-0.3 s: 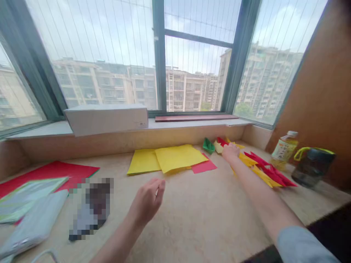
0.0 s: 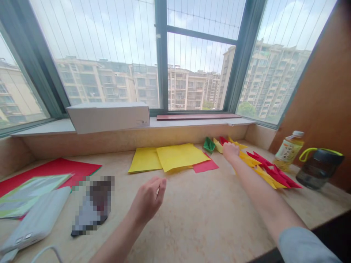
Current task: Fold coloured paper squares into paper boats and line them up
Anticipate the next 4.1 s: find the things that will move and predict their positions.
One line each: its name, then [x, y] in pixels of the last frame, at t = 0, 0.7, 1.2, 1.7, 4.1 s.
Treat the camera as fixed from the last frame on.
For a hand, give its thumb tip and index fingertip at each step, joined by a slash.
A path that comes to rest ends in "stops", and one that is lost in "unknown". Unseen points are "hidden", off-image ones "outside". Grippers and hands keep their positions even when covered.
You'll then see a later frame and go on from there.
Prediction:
large yellow paper sheet: [182, 156] [182, 156] [182, 156] [182, 156] [159, 162]
left hand: [165, 182]/[164, 193] [165, 181]/[164, 194] [167, 182]/[166, 192] [168, 182]/[166, 193] [160, 177]/[156, 169]
right hand: [223, 148]/[225, 146] [222, 148]/[222, 148] [207, 154]/[209, 150] [217, 150]/[219, 147] [218, 153]/[219, 149]

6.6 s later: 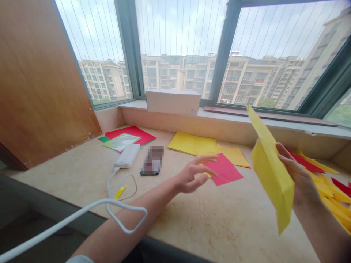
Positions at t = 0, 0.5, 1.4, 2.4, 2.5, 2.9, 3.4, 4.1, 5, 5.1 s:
large yellow paper sheet: [271, 172] [226, 183] [222, 172] [223, 205] [221, 185] [218, 172] [219, 166] [232, 166] [216, 167] [217, 167]
left hand: [208, 177]/[219, 179] [210, 162]/[210, 153] [202, 164]/[207, 168] [226, 183]/[229, 172] [221, 171]/[220, 161] [215, 164]/[214, 153] [214, 164]/[210, 150] [227, 181]/[228, 165] [203, 161]/[220, 160] [202, 161]/[222, 160]

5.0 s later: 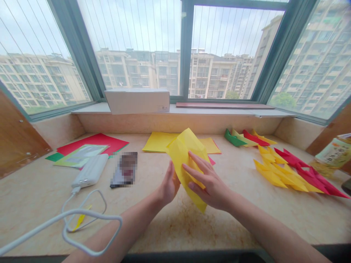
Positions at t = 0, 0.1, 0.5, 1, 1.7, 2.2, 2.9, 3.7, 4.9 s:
large yellow paper sheet: [188, 162] [188, 162] [189, 159] [198, 180] [189, 177] [194, 176] [188, 168] [199, 160] [199, 159]
left hand: [173, 160]/[191, 155] [172, 160]/[192, 155] [188, 162]/[189, 153] [188, 162]/[189, 153] [185, 160]/[189, 154] [192, 166]/[195, 158] [184, 158]/[186, 154] [187, 161]/[189, 152] [179, 154]/[183, 148]
right hand: [190, 184]/[182, 166] [189, 189]/[183, 165] [203, 167]/[204, 146] [199, 167]/[197, 157] [192, 176]/[198, 151] [199, 164]/[200, 149] [200, 165]/[196, 154] [212, 151]/[209, 147] [213, 151]/[214, 147]

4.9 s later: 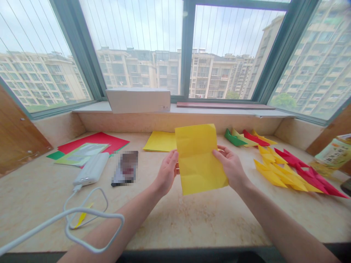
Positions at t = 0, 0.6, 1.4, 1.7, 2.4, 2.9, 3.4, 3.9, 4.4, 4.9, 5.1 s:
large yellow paper sheet: [200, 159] [197, 158] [198, 145] [195, 147] [194, 171] [194, 168] [191, 160] [191, 161] [192, 154] [196, 159] [193, 158]
left hand: [180, 153]/[184, 147] [188, 162]/[183, 148] [184, 154]/[178, 147] [182, 152]/[186, 150] [191, 162]/[194, 158] [192, 162]/[195, 159] [184, 155]/[174, 145] [179, 153]/[181, 146] [165, 145]/[181, 144] [179, 152]/[179, 144] [179, 153]/[179, 145]
right hand: [214, 150]/[214, 146] [208, 158]/[208, 142] [215, 154]/[213, 152] [207, 163]/[204, 160] [201, 161]/[197, 160] [203, 159]/[201, 159] [206, 156]/[204, 149] [206, 156]/[203, 149] [212, 151]/[214, 143] [213, 150]/[209, 144] [211, 154]/[205, 150]

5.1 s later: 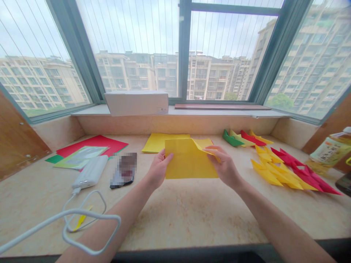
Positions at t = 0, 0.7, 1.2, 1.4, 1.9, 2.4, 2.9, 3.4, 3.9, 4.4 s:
large yellow paper sheet: [190, 159] [191, 161] [184, 152] [183, 151] [184, 147] [187, 150] [190, 174] [189, 186] [181, 191] [180, 192]
left hand: [177, 154]/[177, 147] [178, 158]/[189, 154] [180, 159]/[182, 149] [180, 159]/[180, 148] [188, 167]/[192, 159] [185, 160]/[189, 161] [184, 160]/[186, 155] [189, 167]/[190, 167] [185, 161]/[183, 174] [184, 159]/[183, 171]
right hand: [208, 155]/[202, 150] [204, 173]/[193, 170] [198, 177]/[188, 171] [196, 176]/[185, 173] [201, 162]/[198, 163] [199, 160]/[205, 146] [214, 146]/[212, 142] [197, 167]/[195, 167] [202, 178]/[185, 166] [197, 177]/[183, 168]

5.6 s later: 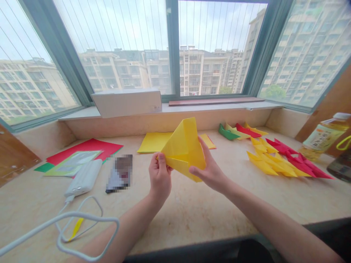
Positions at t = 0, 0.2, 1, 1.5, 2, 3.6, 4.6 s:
large yellow paper sheet: [185, 150] [187, 151] [188, 157] [184, 155] [180, 154] [187, 151] [186, 149]
left hand: [161, 153]/[165, 157] [171, 156]/[173, 159] [190, 165]/[190, 170] [186, 163]/[186, 168] [183, 159]/[184, 163] [190, 166]/[189, 155] [173, 152]/[166, 164]
right hand: [190, 167]/[200, 137] [196, 156]/[201, 136] [197, 160]/[193, 144] [197, 159]/[194, 146] [196, 166]/[190, 167] [204, 159]/[201, 159] [200, 155]/[200, 147]

